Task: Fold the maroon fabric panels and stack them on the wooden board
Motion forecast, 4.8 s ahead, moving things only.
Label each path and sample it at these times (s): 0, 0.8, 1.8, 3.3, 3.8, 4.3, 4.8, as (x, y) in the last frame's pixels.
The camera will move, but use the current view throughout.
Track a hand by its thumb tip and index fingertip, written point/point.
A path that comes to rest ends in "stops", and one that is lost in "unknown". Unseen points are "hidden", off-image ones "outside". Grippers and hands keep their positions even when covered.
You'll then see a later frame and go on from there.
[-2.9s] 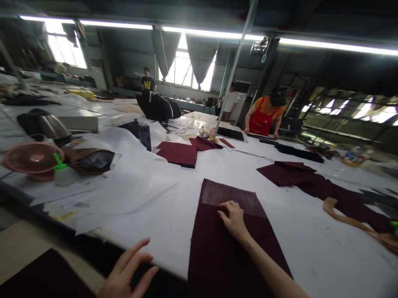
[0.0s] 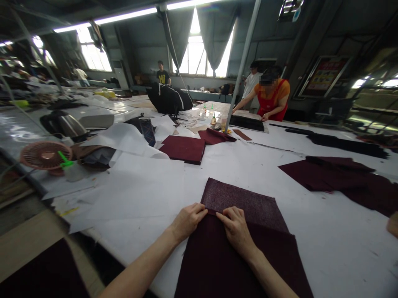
maroon fabric panel: (238, 263) (240, 264) (243, 268) (253, 274) (251, 269) (252, 267) (254, 275)
left hand: (203, 216)/(210, 213) (201, 217)/(207, 214) (212, 225)/(223, 214) (255, 240)/(264, 229) (266, 243)/(278, 234) (270, 244)/(282, 236) (223, 229)/(226, 219)
right hand: (223, 219)/(214, 214) (223, 219)/(215, 214) (245, 225)/(236, 220) (284, 240)/(272, 234) (295, 245)/(283, 237) (310, 250)/(301, 244) (296, 251)/(289, 242)

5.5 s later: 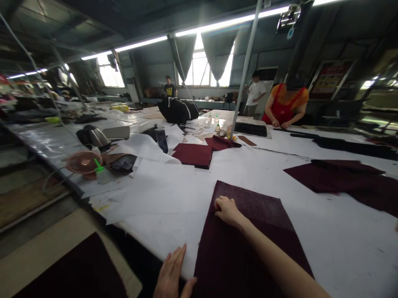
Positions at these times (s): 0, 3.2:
maroon fabric panel: (248, 255) outside
left hand: (189, 274)/(186, 249) outside

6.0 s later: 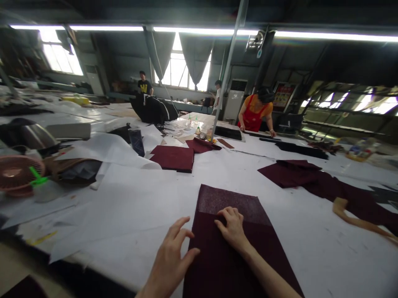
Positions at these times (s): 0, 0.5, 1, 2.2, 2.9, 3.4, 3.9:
left hand: (193, 249)/(192, 242) (214, 229)/(217, 209) (214, 225)/(216, 216) (203, 213)/(207, 213) (202, 218)/(207, 214) (199, 219)/(203, 216) (204, 223)/(211, 214)
right hand: (218, 220)/(218, 217) (222, 223)/(220, 226) (223, 225)/(218, 223) (219, 215)/(213, 213) (219, 218)/(211, 214) (219, 218)/(212, 215) (224, 218)/(217, 216)

